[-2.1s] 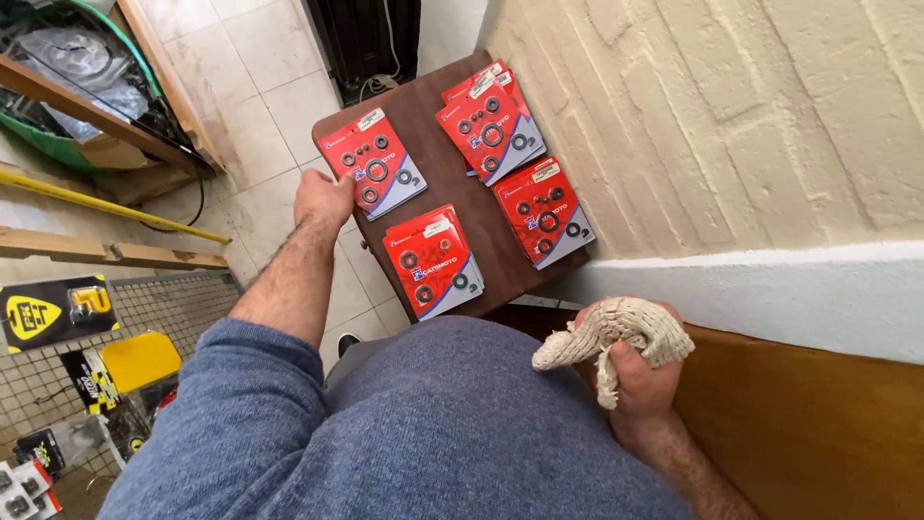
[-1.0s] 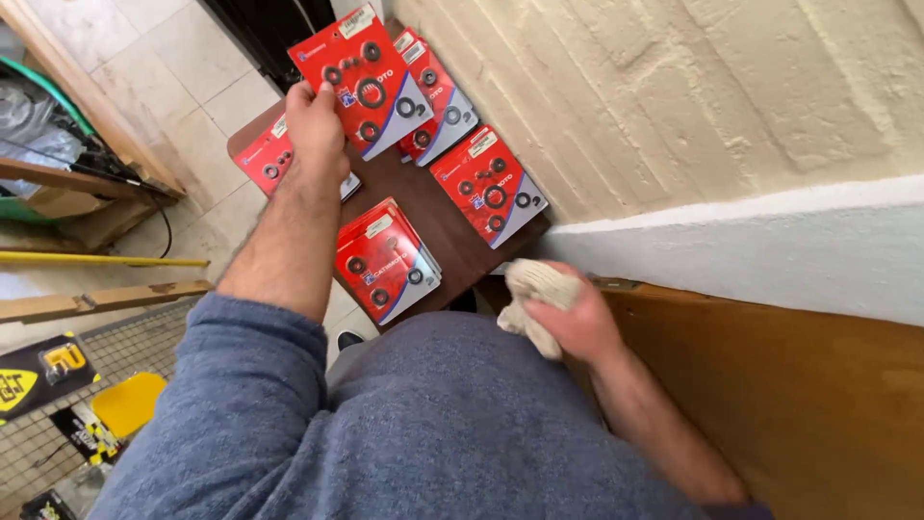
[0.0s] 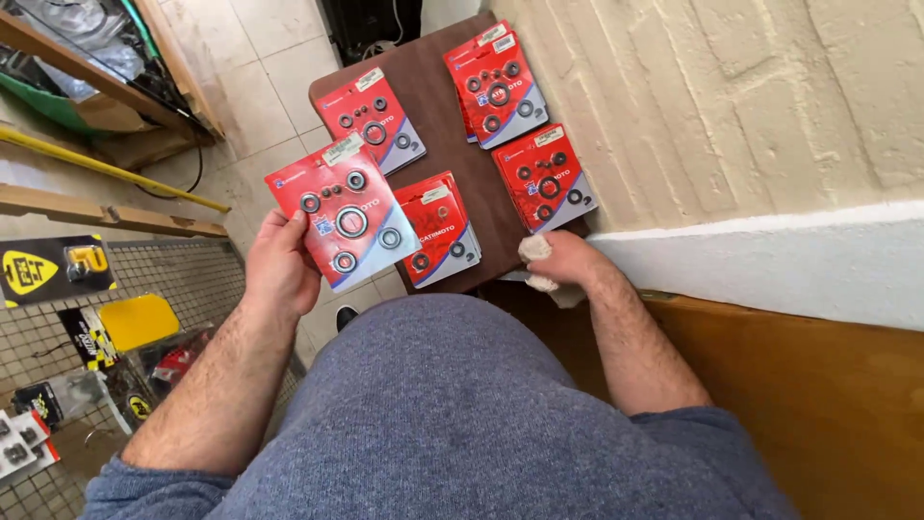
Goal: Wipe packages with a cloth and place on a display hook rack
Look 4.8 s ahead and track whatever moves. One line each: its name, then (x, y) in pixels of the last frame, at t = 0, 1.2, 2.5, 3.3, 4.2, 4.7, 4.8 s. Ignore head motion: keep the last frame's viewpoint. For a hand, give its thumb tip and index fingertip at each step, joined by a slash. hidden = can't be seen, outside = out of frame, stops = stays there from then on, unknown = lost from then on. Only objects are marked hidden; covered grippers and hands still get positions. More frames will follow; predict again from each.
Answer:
cream knitted cloth: (543, 266) (457, 170) (423, 197) (327, 269) (334, 277) (414, 217) (363, 243)
red oil seal package: (344, 214) (366, 258) (240, 331) (300, 289) (256, 249) (287, 267) (288, 220)
left hand: (301, 210)/(301, 209) (375, 224)/(380, 201) (295, 262)/(303, 231) (323, 282)/(351, 255) (257, 231)/(293, 212) (282, 218)/(277, 173) (273, 216)/(326, 165)
right hand: (527, 273)/(533, 255) (462, 203)/(475, 156) (441, 194)/(414, 212) (338, 280)/(299, 265) (338, 296)/(309, 279) (420, 236)/(428, 183) (365, 272)/(353, 228)

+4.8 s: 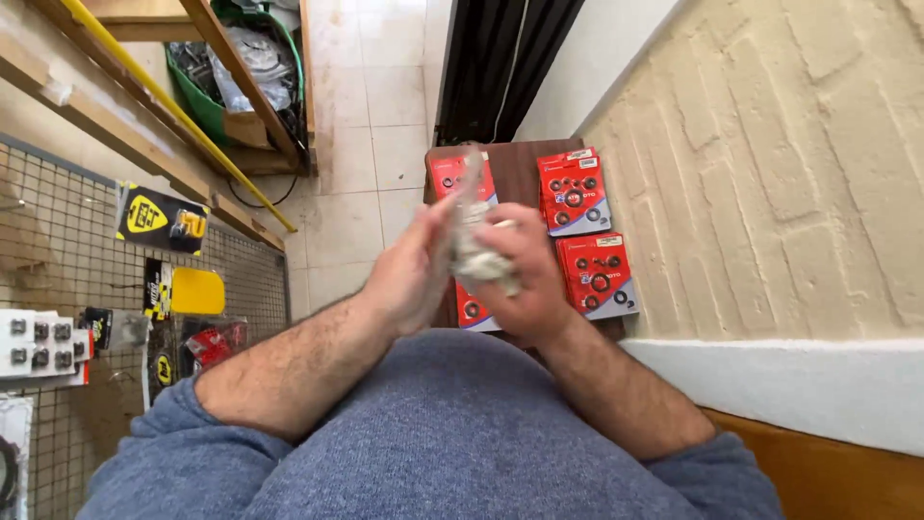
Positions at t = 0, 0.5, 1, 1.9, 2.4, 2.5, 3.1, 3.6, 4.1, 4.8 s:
cream knitted cloth: (481, 248) (484, 219) (515, 275) (640, 375) (640, 381) (640, 379) (661, 412) (664, 426) (646, 408) (482, 244)
red oil seal package: (462, 202) (435, 273) (437, 357) (468, 193) (466, 189) (468, 188) (465, 178) stops
red oil seal package: (575, 195) (575, 195) (575, 195) (575, 195) (575, 195) (575, 195) (595, 194) (591, 189) (557, 186) (565, 238)
left hand: (422, 210)/(467, 190) (407, 237)/(482, 261) (480, 296)/(505, 271) (452, 194)/(449, 188) (453, 193)/(436, 190) (449, 186)/(429, 182) (569, 201)/(537, 189) (559, 187)/(541, 184) (529, 172)/(528, 176) (504, 270)/(522, 258)
right hand: (472, 272)/(480, 234) (459, 258)/(461, 230) (480, 298)/(496, 247) (657, 379)/(658, 355) (653, 384)/(653, 360) (652, 383)/(653, 359) (672, 416)/(674, 391) (668, 432)/(672, 407) (653, 412)/(657, 385) (482, 261)/(489, 236)

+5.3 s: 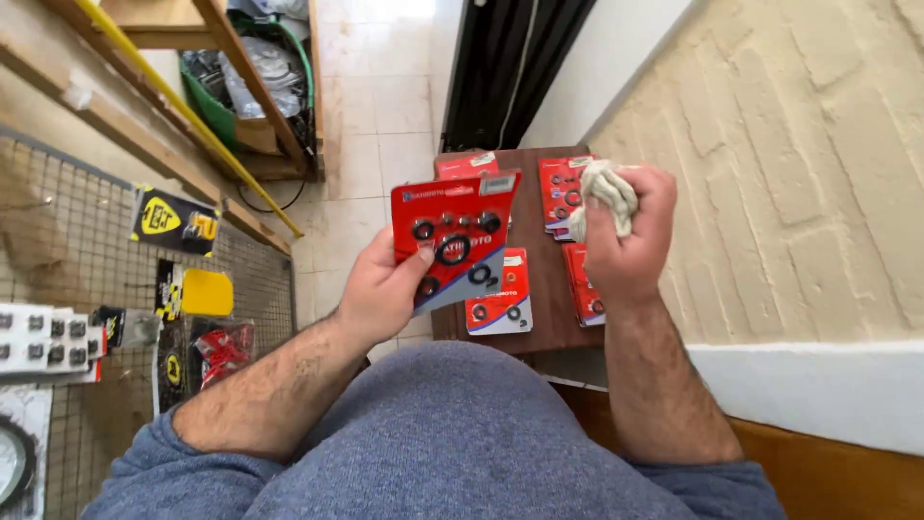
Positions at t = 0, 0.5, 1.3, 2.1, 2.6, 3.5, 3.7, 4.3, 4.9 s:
cream knitted cloth: (603, 198) (462, 248) (523, 258) (469, 243) (438, 277) (574, 262) (688, 255) (613, 390) (627, 389)
red oil seal package: (455, 241) (443, 221) (412, 212) (429, 261) (424, 246) (446, 317) (476, 307) (468, 212) (475, 192)
left hand: (428, 248)/(440, 230) (396, 224)/(428, 221) (401, 193)/(395, 166) (357, 257)/(461, 266) (405, 253)/(520, 238) (436, 297)/(499, 326) (460, 274)/(465, 270) (449, 209)/(446, 208) (463, 193)/(443, 186)
right hand: (588, 195)/(608, 177) (462, 271)/(456, 250) (514, 273)/(525, 251) (447, 284)/(444, 262) (437, 292)/(429, 269) (528, 275)/(569, 242) (651, 262)/(712, 239) (600, 395)/(631, 374) (613, 395)/(641, 376)

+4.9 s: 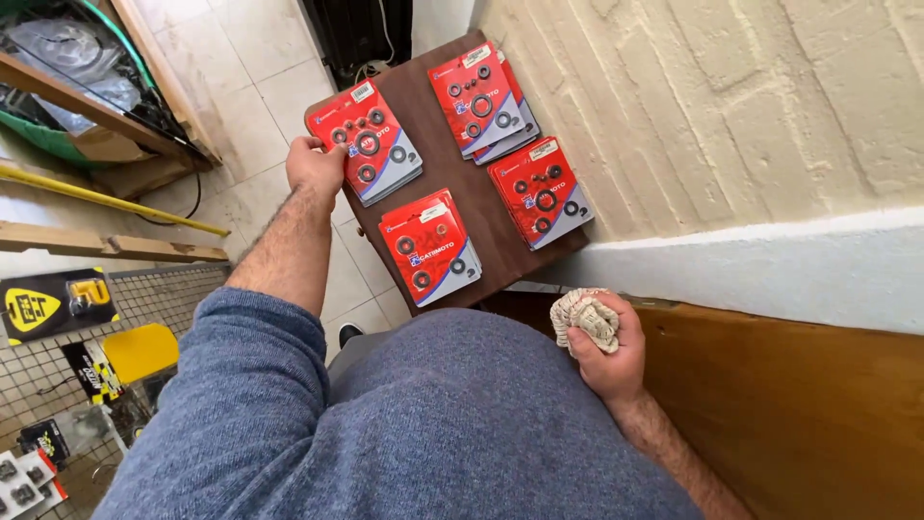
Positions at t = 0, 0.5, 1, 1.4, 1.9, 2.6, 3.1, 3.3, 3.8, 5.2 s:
cream knitted cloth: (585, 318) (590, 318) (613, 333) (604, 327) (551, 216) (309, 266) (384, 214) (325, 297) (328, 306) (267, 387)
red oil seal package: (478, 101) (478, 101) (487, 94) (479, 91) (470, 219) (424, 272) (334, 230) (288, 211) (287, 198) (365, 271)
left hand: (350, 148)/(326, 147) (463, 141)/(437, 106) (496, 105)/(454, 87) (452, 94)/(459, 89) (443, 230)/(451, 205) (380, 285)/(394, 271) (279, 254)/(311, 230) (235, 272)/(281, 251) (239, 262)/(278, 223) (287, 256)/(380, 236)
right hand: (572, 329)/(596, 298) (578, 328)/(601, 299) (598, 342)/(623, 316) (607, 336)/(618, 307) (532, 237)/(547, 200) (314, 273)/(285, 259) (371, 239)/(379, 191) (328, 314)/(315, 308) (344, 319)/(328, 315) (316, 364)/(272, 342)

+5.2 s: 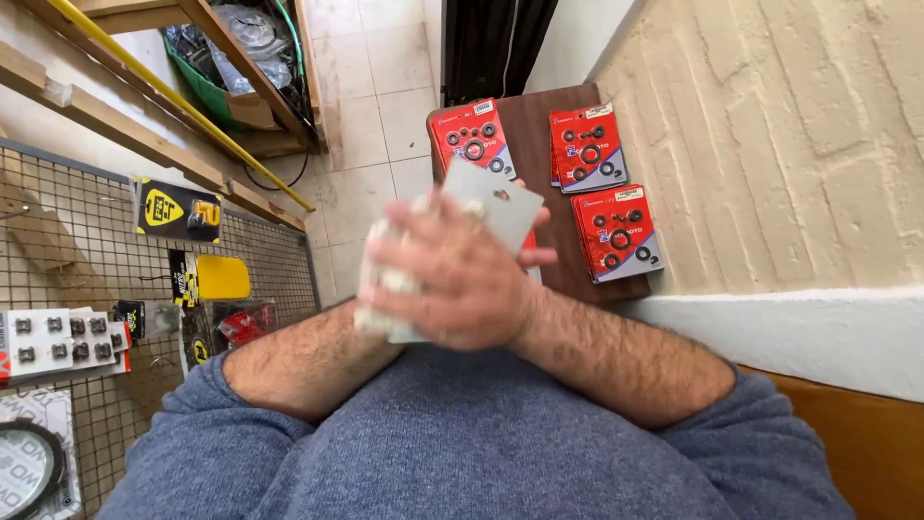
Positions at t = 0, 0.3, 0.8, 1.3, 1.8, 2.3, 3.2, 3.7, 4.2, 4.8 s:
cream knitted cloth: (387, 277) (399, 253) (552, 242) (687, 310) (639, 356) (649, 356) (669, 383) (673, 389) (662, 383) (635, 218)
red oil seal package: (476, 224) (461, 234) (463, 167) (406, 170) (474, 152) (483, 155) (484, 141) stops
red oil seal package: (589, 149) (589, 149) (589, 149) (589, 149) (589, 149) (589, 149) (591, 155) (590, 154) (585, 113) (566, 259)
left hand: (424, 191)/(503, 194) (416, 191)/(413, 165) (444, 159)/(444, 138) (379, 160)/(373, 150) (446, 146)/(443, 142) (465, 160)/(440, 146) (593, 150)/(578, 140) (576, 141)/(559, 129) (570, 94)/(567, 99) (550, 203)/(548, 174)
right hand: (428, 274)/(404, 241) (400, 308)/(373, 280) (514, 248)/(545, 221) (675, 303)/(712, 296) (623, 355)/(651, 338) (636, 354)/(662, 338) (657, 382)/(676, 368) (662, 387)/(679, 373) (658, 383)/(672, 366) (609, 231)/(622, 219)

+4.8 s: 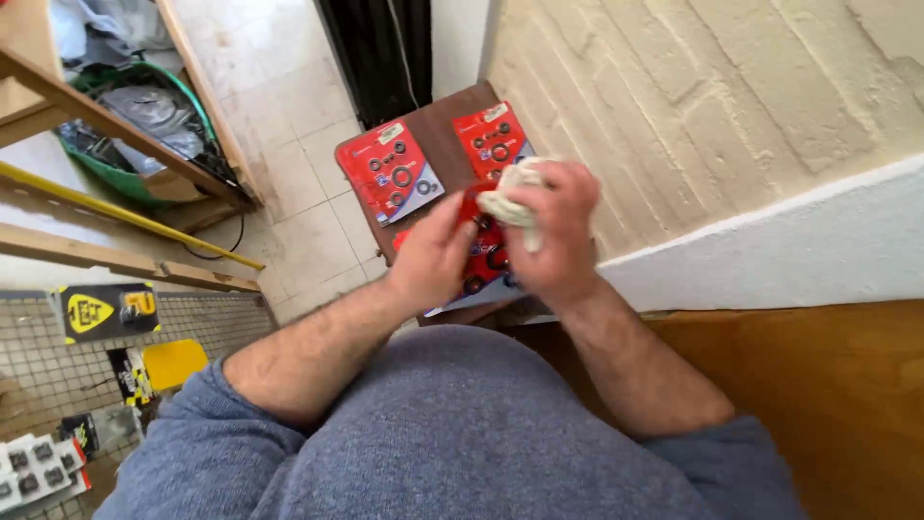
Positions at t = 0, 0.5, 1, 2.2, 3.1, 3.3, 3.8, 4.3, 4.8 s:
cream knitted cloth: (514, 198) (413, 185) (381, 202) (429, 299) (366, 224) (347, 301) (361, 302) (516, 248) (633, 291)
red oil seal package: (474, 253) (396, 261) (367, 255) (298, 224) (357, 286) (345, 235) (401, 223) (456, 294) (501, 229)
left hand: (432, 205)/(427, 177) (361, 240)/(376, 210) (322, 232)/(336, 199) (242, 189)/(244, 171) (247, 248)/(305, 224) (315, 201)/(417, 173) (412, 205)/(343, 172) (447, 266)/(443, 210) (483, 229)/(478, 225)
right hand: (495, 217)/(501, 202) (408, 203)/(402, 192) (377, 221)/(367, 213) (428, 313)/(416, 300) (358, 269)/(328, 246) (351, 334)/(309, 332) (359, 349)/(333, 307) (488, 255)/(502, 229) (602, 292)/(635, 275)

